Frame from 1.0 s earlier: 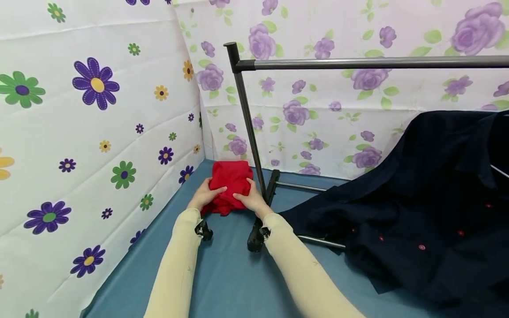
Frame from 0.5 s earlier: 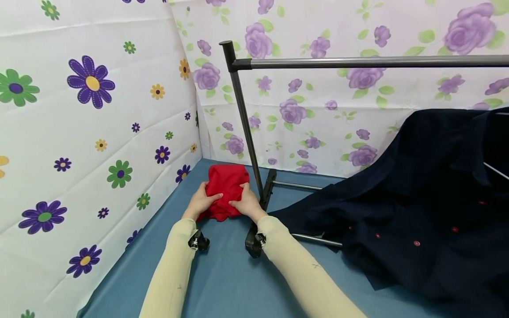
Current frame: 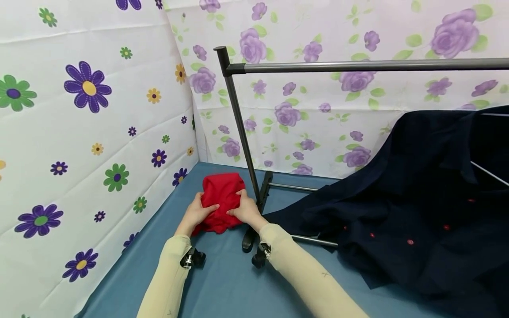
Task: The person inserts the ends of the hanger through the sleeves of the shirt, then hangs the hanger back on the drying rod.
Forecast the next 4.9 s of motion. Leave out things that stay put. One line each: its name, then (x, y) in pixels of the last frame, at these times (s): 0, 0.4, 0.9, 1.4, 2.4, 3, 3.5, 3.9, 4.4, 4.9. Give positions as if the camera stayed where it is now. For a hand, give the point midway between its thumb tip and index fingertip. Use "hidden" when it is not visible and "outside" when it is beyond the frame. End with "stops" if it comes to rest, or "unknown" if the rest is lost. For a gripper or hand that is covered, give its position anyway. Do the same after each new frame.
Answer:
red collared shirt: (222, 202) (221, 203) (226, 207) (252, 216) (345, 231) (360, 233) (361, 225) (363, 205) (335, 231) (331, 235)
left hand: (210, 198) (210, 198) (216, 200) (245, 207) (329, 224) (342, 223) (323, 203) (301, 165) (297, 202) (294, 221)
right hand: (230, 200) (229, 200) (236, 205) (264, 214) (357, 232) (372, 236) (395, 217) (451, 192) (375, 213) (372, 222)

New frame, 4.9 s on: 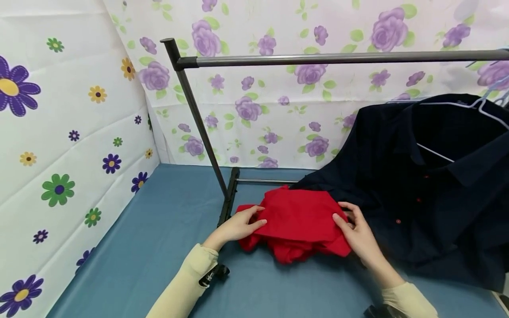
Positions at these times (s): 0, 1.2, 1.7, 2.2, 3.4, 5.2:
red collared shirt: (298, 223) (288, 239) (301, 248) (293, 243) (293, 249) (311, 211)
left hand: (263, 213) (276, 229) (279, 226) (257, 209) (273, 216) (225, 158)
right hand: (333, 206) (301, 232) unknown

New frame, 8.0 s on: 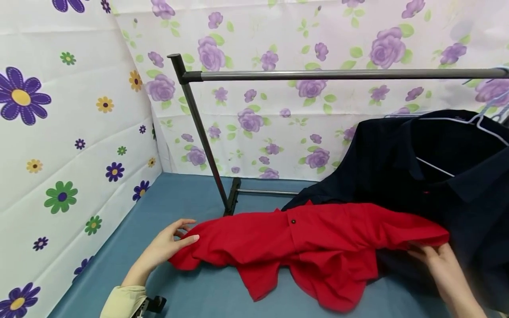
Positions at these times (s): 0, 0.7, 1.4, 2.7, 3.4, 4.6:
red collared shirt: (310, 243) (304, 244) (302, 243) (296, 231) (300, 229) (297, 248)
left hand: (197, 227) (219, 217) (235, 222) (236, 203) (232, 214) (240, 232)

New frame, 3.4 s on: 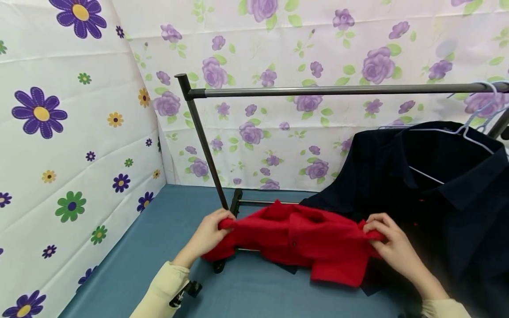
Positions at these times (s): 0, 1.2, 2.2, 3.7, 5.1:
red collared shirt: (301, 238) (297, 257) (299, 263) (301, 268) (304, 263)
left hand: (233, 224) (241, 241) (272, 282) (262, 256) (269, 237)
right hand: (360, 233) (359, 248) (309, 284) (315, 248) (321, 241)

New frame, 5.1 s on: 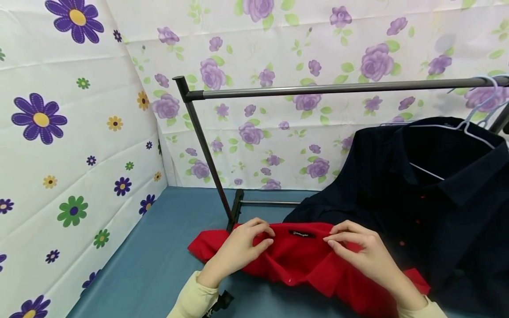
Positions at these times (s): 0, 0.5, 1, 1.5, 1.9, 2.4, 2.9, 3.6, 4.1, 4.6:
red collared shirt: (306, 263) (305, 262) (304, 262) (304, 260) (302, 252) (299, 244) (298, 245) (300, 248) (299, 251) (302, 253)
left hand: (270, 237) (267, 236) (268, 236) (267, 235) (263, 229) (256, 221) (256, 222) (259, 221) stops
right hand: (323, 241) (326, 238) (314, 246) (310, 247) (318, 244) (325, 230) (325, 228) (325, 227) (321, 228) (331, 222)

